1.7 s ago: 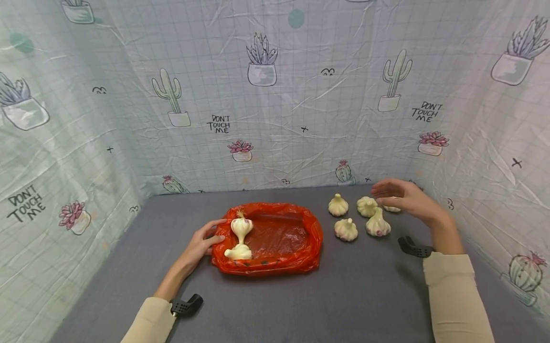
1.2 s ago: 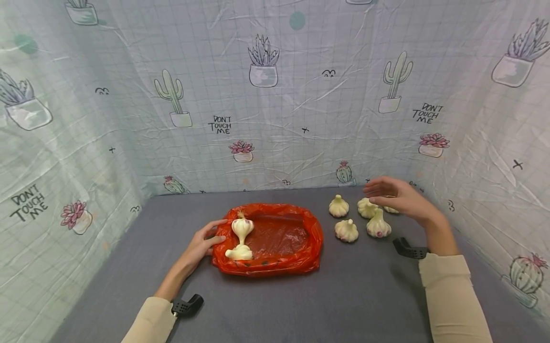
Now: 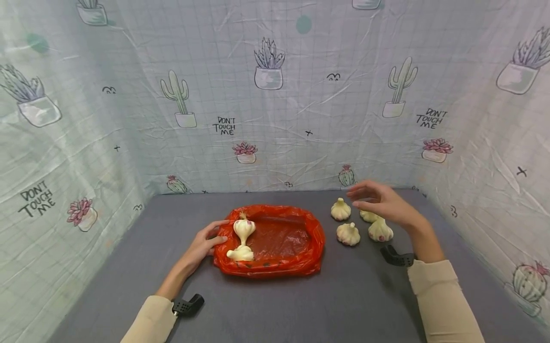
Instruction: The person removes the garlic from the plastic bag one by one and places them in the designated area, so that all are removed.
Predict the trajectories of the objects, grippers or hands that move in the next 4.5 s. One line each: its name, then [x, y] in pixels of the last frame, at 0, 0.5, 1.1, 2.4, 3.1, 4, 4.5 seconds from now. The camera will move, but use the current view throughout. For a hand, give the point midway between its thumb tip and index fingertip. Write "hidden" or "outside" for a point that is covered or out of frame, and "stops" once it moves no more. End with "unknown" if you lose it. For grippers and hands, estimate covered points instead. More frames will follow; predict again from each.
white garlic bulb: [244, 229] [244, 229] [244, 229] [244, 229] [243, 230] [251, 232] [258, 232]
right hand: [349, 198] [337, 201] [308, 211] [249, 224] [241, 233] [248, 235] [252, 236]

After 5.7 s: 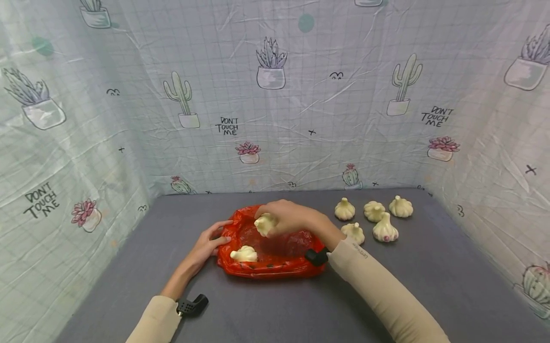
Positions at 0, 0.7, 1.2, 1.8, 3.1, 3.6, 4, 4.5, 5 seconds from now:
white garlic bulb: [266, 225] [279, 222] [291, 220] [304, 223] [330, 213] [341, 209] [348, 207] [355, 204] [362, 204]
right hand: [259, 229] [271, 225] [283, 223] [298, 226] [324, 215] [335, 211] [343, 208] [350, 207] [354, 205]

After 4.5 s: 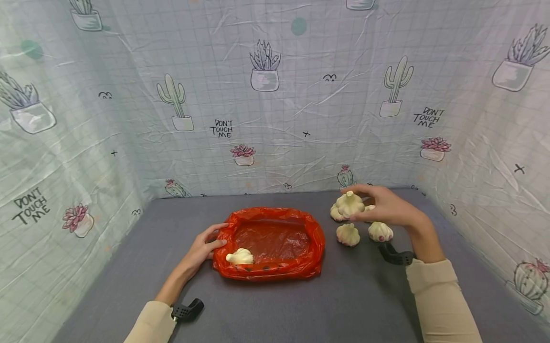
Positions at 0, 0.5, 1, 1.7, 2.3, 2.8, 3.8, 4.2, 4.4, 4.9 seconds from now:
white garlic bulb: [350, 205] [356, 205] [360, 204] [367, 203] [370, 203] [375, 201] [393, 206] [400, 207] [404, 209] [406, 212]
right hand: [344, 207] [348, 206] [352, 206] [360, 205] [364, 204] [368, 201] [385, 207] [393, 208] [397, 209] [400, 213]

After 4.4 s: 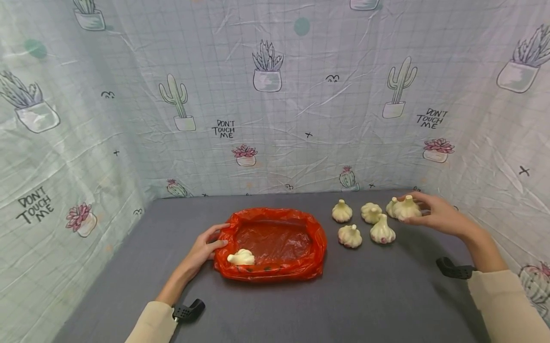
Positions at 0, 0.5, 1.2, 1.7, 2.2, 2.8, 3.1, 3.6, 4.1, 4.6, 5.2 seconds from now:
white garlic bulb: [407, 211] [409, 214] [409, 221] [410, 225] [409, 226] [410, 227] [410, 227] [411, 227] [411, 230] stops
right hand: [399, 211] [403, 215] [404, 220] [404, 226] [405, 226] [406, 226] [406, 227] [404, 227] [405, 226] [404, 217] [389, 209]

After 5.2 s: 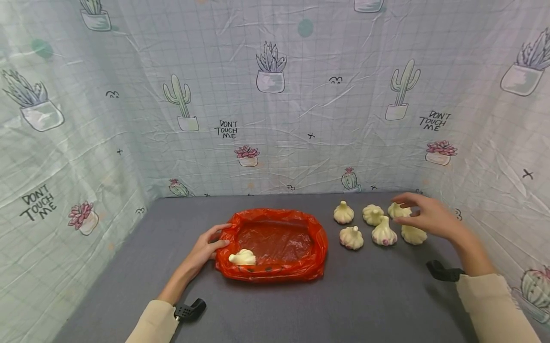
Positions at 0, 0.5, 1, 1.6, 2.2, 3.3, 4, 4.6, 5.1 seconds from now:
right hand: [391, 211] [377, 209] [367, 208] [355, 207] [342, 209] [313, 214] [291, 220] [274, 228] [260, 239]

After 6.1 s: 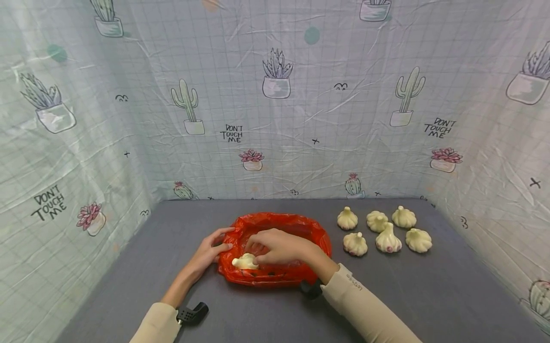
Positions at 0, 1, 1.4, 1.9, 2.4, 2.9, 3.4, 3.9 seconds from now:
right hand: [248, 259] [243, 265] stops

